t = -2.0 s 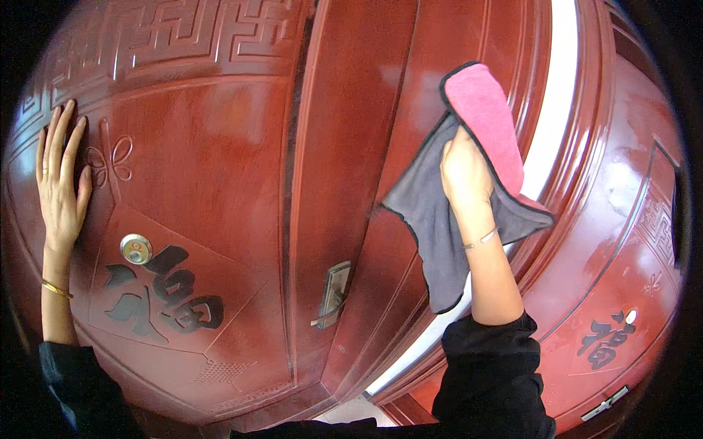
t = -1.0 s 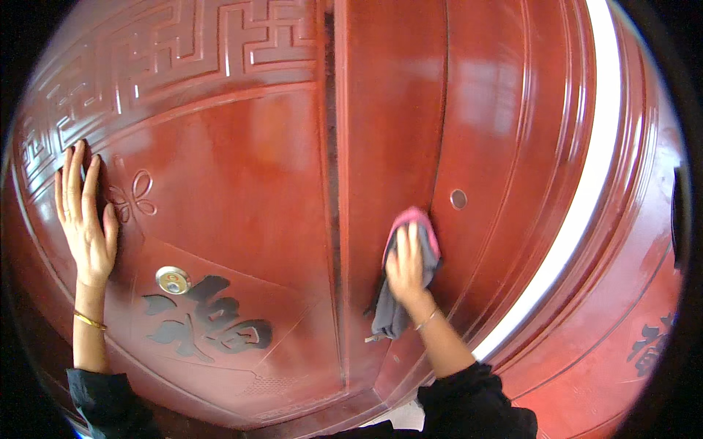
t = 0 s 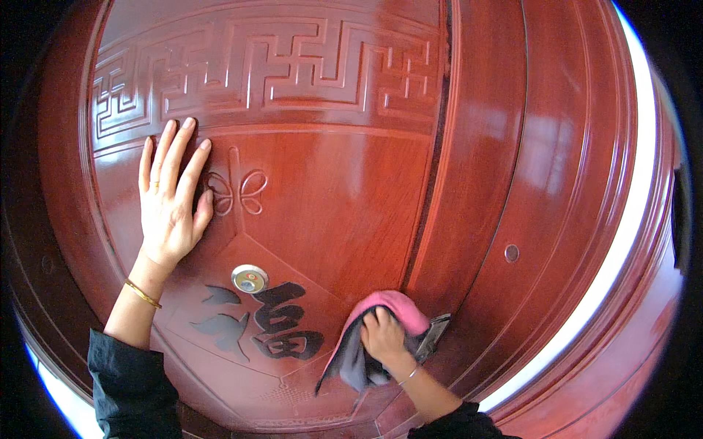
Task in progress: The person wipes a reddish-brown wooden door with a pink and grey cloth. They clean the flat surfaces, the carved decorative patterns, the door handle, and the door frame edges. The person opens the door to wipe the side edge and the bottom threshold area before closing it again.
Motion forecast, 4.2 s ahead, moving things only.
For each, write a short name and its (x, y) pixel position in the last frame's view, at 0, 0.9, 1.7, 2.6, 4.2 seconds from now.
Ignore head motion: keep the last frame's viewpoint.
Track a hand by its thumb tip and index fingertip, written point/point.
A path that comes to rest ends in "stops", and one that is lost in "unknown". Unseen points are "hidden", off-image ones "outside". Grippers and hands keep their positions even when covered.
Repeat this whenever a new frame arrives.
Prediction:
pink and grey cloth: (376, 335) (297, 207) (218, 328) (146, 256) (113, 308)
left hand: (199, 190)/(206, 141) (183, 183)/(191, 146) (251, 374)/(223, 347) (137, 236)/(115, 232) (96, 283)/(105, 268)
right hand: (360, 327)/(362, 310) (239, 188)/(235, 132) (174, 326)/(173, 317) (141, 238)/(148, 236) (353, 300)/(367, 271)

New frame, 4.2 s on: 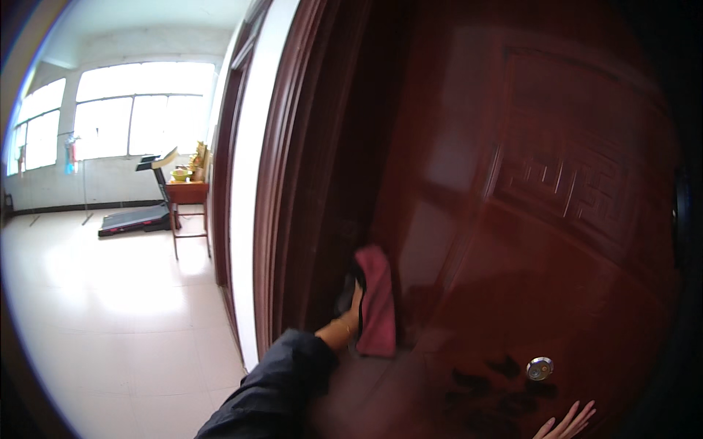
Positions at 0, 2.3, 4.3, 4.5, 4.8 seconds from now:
pink and grey cloth: (371, 299) (318, 87) (277, 224) (268, 324) (288, 271)
left hand: (373, 272)/(388, 268) (311, 54)/(303, 48) (292, 230)/(286, 204) (281, 331)/(286, 316) (303, 286)/(301, 260)

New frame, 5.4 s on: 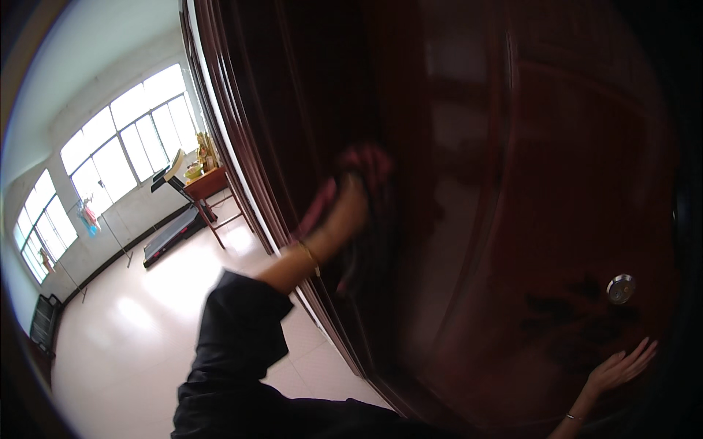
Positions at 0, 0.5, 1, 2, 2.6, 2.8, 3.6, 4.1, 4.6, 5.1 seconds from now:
pink and grey cloth: (357, 209) (385, 278) (333, 215) (325, 309) (330, 325) (329, 339) (348, 337) (346, 332) (369, 328) (368, 365)
left hand: (373, 191)/(371, 161) (374, 270)/(385, 254) (354, 243)/(344, 237) (349, 312)/(336, 301) (342, 300)/(330, 284) (343, 339)/(337, 322) (349, 341)/(354, 324) (307, 335)/(311, 332) (322, 336)/(331, 321) (327, 341)/(320, 330)

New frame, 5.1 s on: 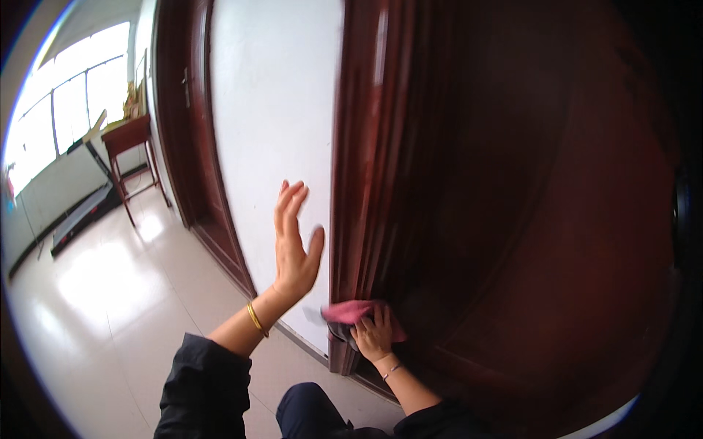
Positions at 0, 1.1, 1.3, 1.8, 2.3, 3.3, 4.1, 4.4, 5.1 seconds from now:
pink and grey cloth: (362, 320) (437, 170) (435, 168) (501, 227) (494, 151) (543, 110) (630, 149) (545, 192) hidden
left hand: (319, 229)/(312, 191) (378, 225)/(395, 191) (370, 229)/(386, 197) (367, 221)/(388, 191) (364, 222)/(386, 192) (334, 218)/(353, 194) (331, 212)/(354, 182) (323, 208)/(345, 179) (328, 206)/(344, 177)
right hand: (351, 325)/(352, 307) (423, 150)/(434, 136) (423, 155)/(436, 141) (497, 201)/(510, 188) (478, 153)/(476, 124) (528, 95)/(521, 60) (625, 132)/(635, 113) (527, 190)/(533, 156) unknown

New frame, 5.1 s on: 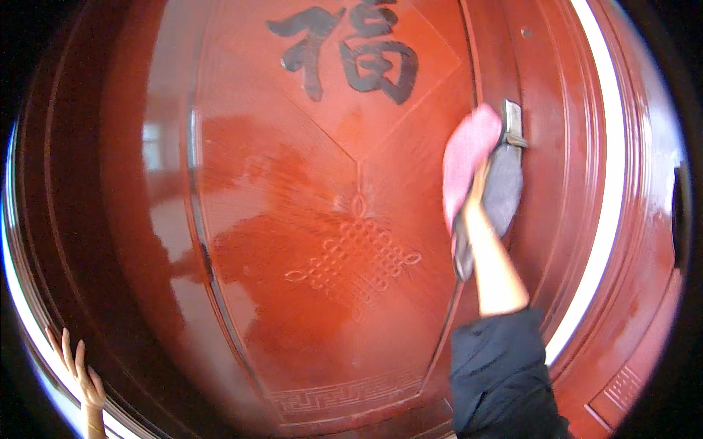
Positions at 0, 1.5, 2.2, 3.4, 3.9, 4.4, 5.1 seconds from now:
pink and grey cloth: (481, 178) (473, 296) (470, 302) (571, 182) (531, 231) (498, 286) (459, 297)
right hand: (449, 170)/(462, 148) (469, 280)/(469, 267) (471, 285)/(475, 273) (560, 148)/(568, 130) (518, 211)/(522, 189) (491, 273)/(496, 253) (444, 291)/(456, 277)

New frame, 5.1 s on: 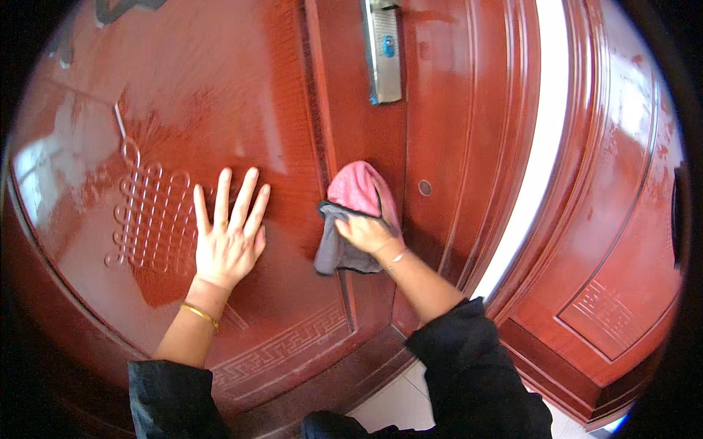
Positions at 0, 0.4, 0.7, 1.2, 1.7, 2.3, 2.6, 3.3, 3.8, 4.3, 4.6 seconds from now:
pink and grey cloth: (358, 217) (436, 171) (447, 269) (432, 293) (431, 335) (399, 390) (489, 273) (459, 298) (482, 247) (442, 329) (426, 351)
right hand: (333, 214)/(349, 192) (434, 159)/(447, 124) (450, 259)/(459, 243) (440, 290)/(441, 274) (425, 350)/(432, 320) (386, 383)/(396, 369) (466, 277)/(482, 256) (452, 287)/(473, 270) (463, 236)/(485, 219) (443, 316)/(454, 312) (430, 339)/(426, 340)

